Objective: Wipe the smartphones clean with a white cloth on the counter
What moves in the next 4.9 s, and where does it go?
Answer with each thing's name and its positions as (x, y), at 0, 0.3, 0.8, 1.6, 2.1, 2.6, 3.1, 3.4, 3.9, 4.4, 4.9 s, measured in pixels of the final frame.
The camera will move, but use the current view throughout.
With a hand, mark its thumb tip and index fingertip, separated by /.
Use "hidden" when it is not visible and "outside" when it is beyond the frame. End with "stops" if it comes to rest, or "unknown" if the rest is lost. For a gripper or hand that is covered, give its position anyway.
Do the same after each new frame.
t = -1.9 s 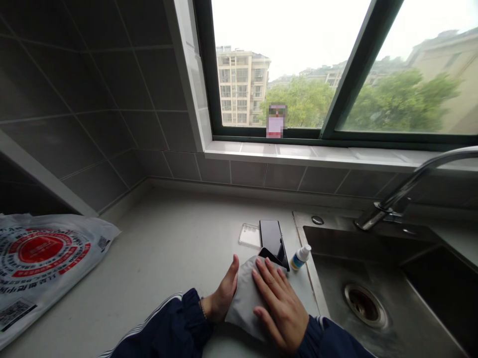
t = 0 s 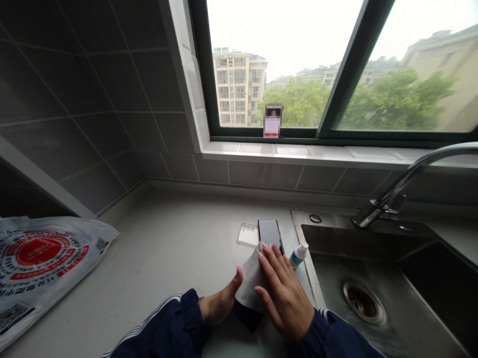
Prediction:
white cleaning cloth: (254, 279) (242, 292) (254, 277) (263, 288) (263, 286) (252, 280) (245, 283) (242, 282) (239, 289) (242, 281) (239, 279)
pink-backed smartphone: (258, 295) (257, 295) (255, 295) (250, 298) (250, 298) (245, 276) (245, 264) (240, 258) (237, 259) (243, 263) (238, 259)
left hand: (241, 266)/(267, 264) (235, 260)/(268, 266) (243, 270)/(269, 285) (235, 254)/(269, 267) (240, 256)/(269, 266) (235, 251)/(257, 247) (233, 251)/(248, 244) (229, 248)/(248, 243) stops
right hand: (261, 287)/(260, 256) (246, 307)/(241, 275) (262, 274)/(262, 246) (281, 276)/(276, 253) (280, 275)/(276, 253) (269, 283)/(263, 258) (255, 300)/(256, 266) (252, 305)/(252, 270) (248, 311)/(251, 272) (250, 305)/(255, 268) (255, 307)/(245, 282)

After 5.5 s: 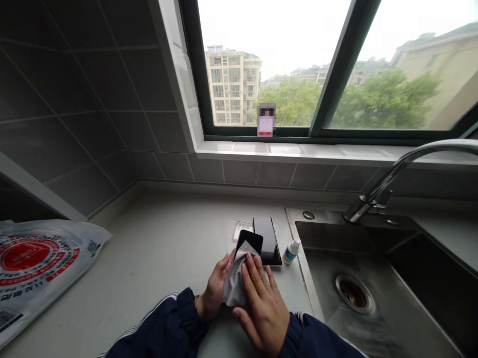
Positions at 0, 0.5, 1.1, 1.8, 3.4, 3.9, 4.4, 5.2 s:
white cleaning cloth: (237, 278) (241, 269) (259, 268) (258, 289) (231, 250) (223, 283) (223, 275) (222, 284)
pink-backed smartphone: (243, 260) (243, 253) (243, 246) (248, 247) (236, 261) (232, 255) (235, 253) (227, 252)
right hand: (240, 306)/(242, 268) (257, 290)/(244, 268) (266, 278)/(260, 259) (266, 266)/(260, 255) (227, 270)/(236, 236) (222, 316)/(220, 277) (225, 296)/(225, 263) (232, 308)/(223, 277)

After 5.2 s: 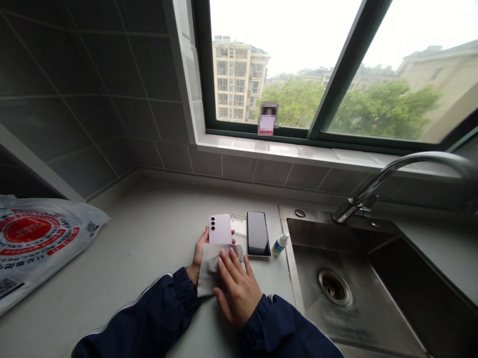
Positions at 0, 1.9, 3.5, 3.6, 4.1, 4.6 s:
white cleaning cloth: (214, 268) (216, 263) (227, 270) (226, 275) (227, 280) (230, 278)
pink-backed smartphone: (220, 241) hidden (212, 229) (215, 231) (234, 227) (235, 228)
right hand: (221, 290)/(216, 261) (217, 289)/(216, 258) (236, 262)/(236, 267) (234, 264)/(236, 268) (234, 269)/(235, 268) (238, 266)/(236, 267)

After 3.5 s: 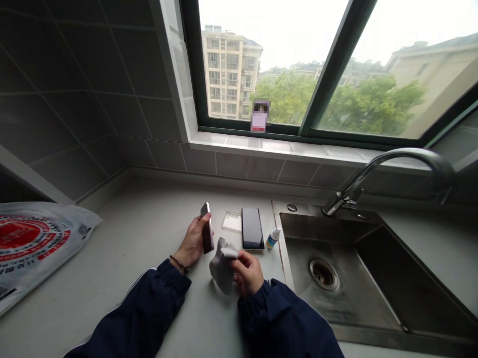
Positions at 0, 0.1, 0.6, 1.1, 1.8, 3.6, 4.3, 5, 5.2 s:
white cleaning cloth: (223, 266) (222, 270) (223, 275) (226, 273) (242, 277) (238, 287) (236, 293) (223, 309) (225, 298)
pink-backed smartphone: (207, 228) (210, 229) (229, 224) stops
large black smartphone: (252, 229) (252, 229) (252, 229) (252, 229) (252, 231) (232, 234) (229, 232) (233, 234) (233, 235)
left hand: (209, 216)/(210, 218) (218, 216)/(213, 215) (238, 221)/(223, 202) (239, 217)/(225, 201) (240, 244)/(245, 236) (219, 224)/(245, 226) (219, 223)/(239, 224) (224, 223)/(245, 228) (225, 224)/(247, 231)
right hand: (231, 258)/(231, 262) (230, 260)/(232, 263) (229, 264)/(231, 264) (233, 261)/(231, 262) (245, 246)/(264, 235) (240, 252)/(234, 254) (229, 263)/(231, 270) (222, 295)/(222, 286) (227, 282)/(228, 279)

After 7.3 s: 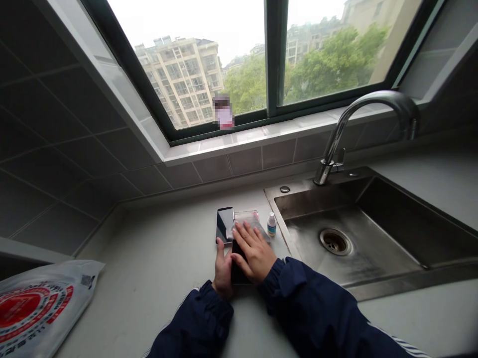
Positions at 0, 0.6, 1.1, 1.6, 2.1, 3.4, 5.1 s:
white cleaning cloth: (249, 227) (247, 225) (247, 227) (266, 231) hidden (232, 242) (231, 252)
large black smartphone: (241, 258) (243, 260) (242, 261) (246, 264) (244, 263) (231, 245) hidden
left hand: (222, 240)/(243, 230) (225, 239)/(244, 230) (226, 239)/(245, 229) (234, 247)/(253, 235) (230, 251)/(255, 249) (212, 237)/(235, 228) unknown
right hand: (236, 256)/(232, 232) (238, 251)/(234, 229) (236, 255)/(231, 234) (240, 245)/(237, 225) (247, 240)/(242, 219) (230, 274)/(219, 256) (225, 281)/(214, 266)

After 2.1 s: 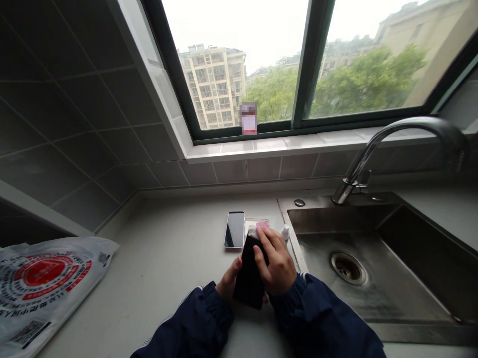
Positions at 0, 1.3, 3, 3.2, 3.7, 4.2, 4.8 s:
white cleaning cloth: hidden (243, 247) (241, 257) (230, 269) (229, 267) (248, 239) (242, 248)
large black smartphone: (252, 271) (241, 250) hidden (235, 248) (235, 248) (243, 269) (241, 257)
left hand: (240, 256)/(265, 259) (223, 238)/(247, 234) unknown
right hand: (259, 248)/(257, 226) (237, 280)/(228, 259) (232, 286)/(223, 268) (233, 294)/(224, 292) (236, 293)/(225, 283) (241, 265)/(245, 235) (250, 261)/(240, 243)

